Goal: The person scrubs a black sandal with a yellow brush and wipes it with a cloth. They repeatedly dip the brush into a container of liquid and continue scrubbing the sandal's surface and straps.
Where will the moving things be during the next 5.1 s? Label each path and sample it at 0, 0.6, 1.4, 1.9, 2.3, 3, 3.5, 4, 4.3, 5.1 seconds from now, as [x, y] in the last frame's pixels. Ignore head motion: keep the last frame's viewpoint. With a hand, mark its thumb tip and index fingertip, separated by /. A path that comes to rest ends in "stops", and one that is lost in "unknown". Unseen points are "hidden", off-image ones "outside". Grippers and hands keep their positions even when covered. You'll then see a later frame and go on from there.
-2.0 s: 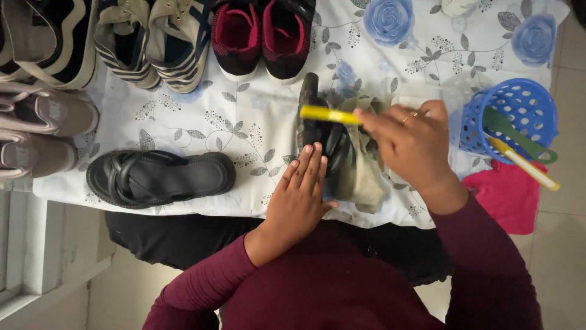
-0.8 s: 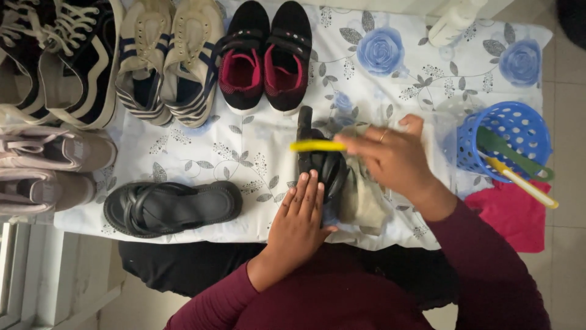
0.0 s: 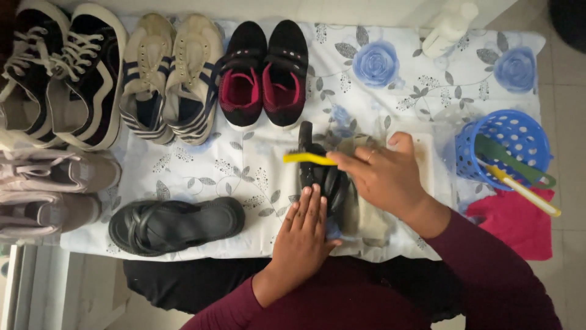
yellow scrubbing toothbrush: [320, 159] [327, 144] [319, 142] [327, 140] [331, 137] [332, 134] [335, 129] [321, 133] [313, 124] [313, 126]
right hand: [347, 156]/[331, 157] [358, 148]/[336, 137] [349, 142]/[327, 136] [348, 144]/[333, 135] [351, 141]/[337, 131] [356, 135]/[338, 123] [358, 136]/[344, 121] [392, 143]/[330, 131] [374, 135]/[324, 122] [362, 140]/[325, 123]

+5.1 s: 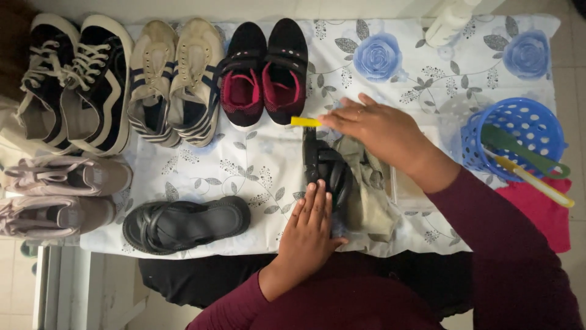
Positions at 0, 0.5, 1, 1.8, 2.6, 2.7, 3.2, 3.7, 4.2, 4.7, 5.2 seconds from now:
yellow scrubbing toothbrush: [312, 123] [304, 124] [309, 125] [333, 125] [328, 122] [324, 122] [316, 161] [324, 169] [313, 167] [314, 144] [317, 137]
right hand: [362, 135]/[323, 119] [357, 138]/[314, 121] [364, 127]/[320, 118] [390, 120]/[343, 118] [377, 129]/[337, 117] [365, 130]/[331, 119] [362, 164]/[326, 158] [349, 167]/[332, 164] [343, 166]/[322, 162] [360, 143]/[318, 139] [377, 138]/[325, 137]

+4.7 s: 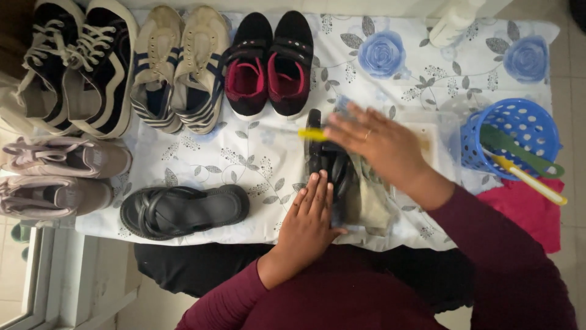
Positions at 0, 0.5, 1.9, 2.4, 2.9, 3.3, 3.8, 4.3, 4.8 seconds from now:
yellow scrubbing toothbrush: [318, 135] [321, 128] [320, 179] [321, 180] [319, 159] [320, 164] [329, 182] [309, 183] [318, 182]
left hand: [347, 233]/[330, 186] [350, 230]/[331, 184] [342, 234]/[337, 204] [338, 237]/[335, 205] [341, 236]/[340, 205] stops
right hand: [363, 136]/[322, 129] [380, 132]/[329, 128] [345, 181]/[326, 175] [349, 178]/[327, 174] [349, 160]/[328, 153] [349, 167]/[328, 160] [357, 182]/[338, 176] [333, 185]/[319, 177] [345, 183]/[326, 176]

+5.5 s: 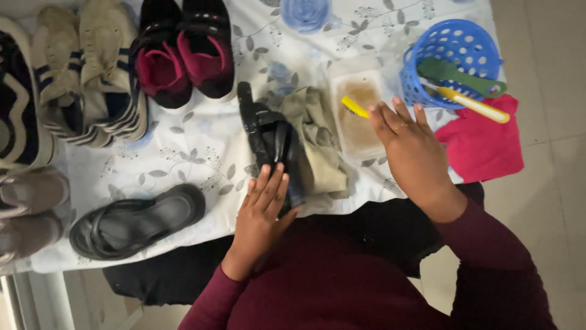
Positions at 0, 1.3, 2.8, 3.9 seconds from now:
yellow scrubbing toothbrush: [360, 110] [364, 118] [348, 131] [267, 163]
left hand: [300, 207]/[288, 175] [354, 196]/[347, 150] [345, 215]/[334, 171] [289, 218]/[273, 189]
right hand: [395, 132]/[372, 106] [388, 138]/[374, 113] [385, 148]/[356, 126] [299, 164]/[273, 160]

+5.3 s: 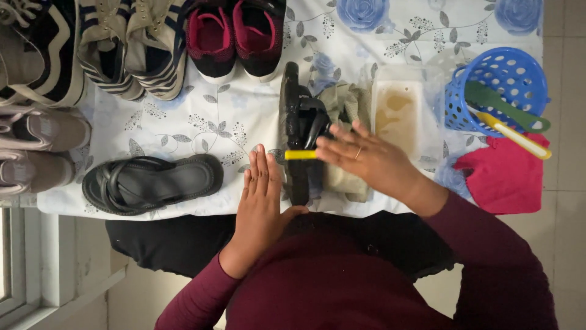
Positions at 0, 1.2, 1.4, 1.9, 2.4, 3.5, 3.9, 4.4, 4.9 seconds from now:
yellow scrubbing toothbrush: [309, 154] [315, 174] [315, 163] [311, 183] [321, 176] [309, 183] [304, 195] [301, 195] [306, 205]
left hand: [306, 211]/[271, 155] [305, 210]/[282, 157] [306, 213]/[287, 152] [305, 219]/[294, 146] [308, 209]/[300, 151] [300, 234]/[301, 148] [292, 234]/[293, 148] stops
right hand: [340, 157]/[318, 152] [351, 173]/[326, 171] [348, 160]/[324, 157] [341, 179]/[318, 178] [347, 169]/[326, 170] [335, 186]/[314, 176] [331, 192]/[310, 187] [327, 194]/[308, 190] [330, 199]/[310, 199]

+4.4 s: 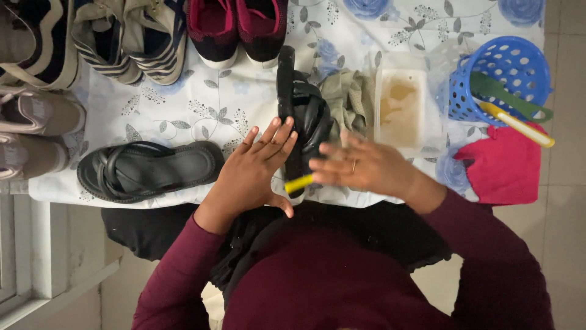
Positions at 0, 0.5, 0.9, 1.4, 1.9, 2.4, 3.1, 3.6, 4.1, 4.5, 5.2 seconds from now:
yellow scrubbing toothbrush: [304, 182] [309, 192] [310, 189] [298, 184] [300, 196] [306, 167] [307, 161] [301, 155] [298, 124] [298, 104] [304, 63]
left hand: [292, 222]/[296, 134] [292, 224]/[296, 134] [293, 224]/[296, 134] [294, 211]/[295, 134] [298, 212]/[297, 134] [303, 208]/[300, 133] [304, 186]/[277, 122] [303, 189]/[273, 121] [301, 189]/[300, 129] [304, 188]/[307, 137] [306, 187]/[311, 134]
right hand: [329, 181]/[311, 176] [333, 186]/[313, 186] [335, 188]/[313, 182] [325, 174]/[303, 176] [326, 189]/[305, 188] [333, 170]/[314, 161] [332, 160]/[314, 152] [329, 155]/[307, 149] [330, 123]/[305, 117] [331, 110]/[307, 98] [339, 79]/[312, 65]

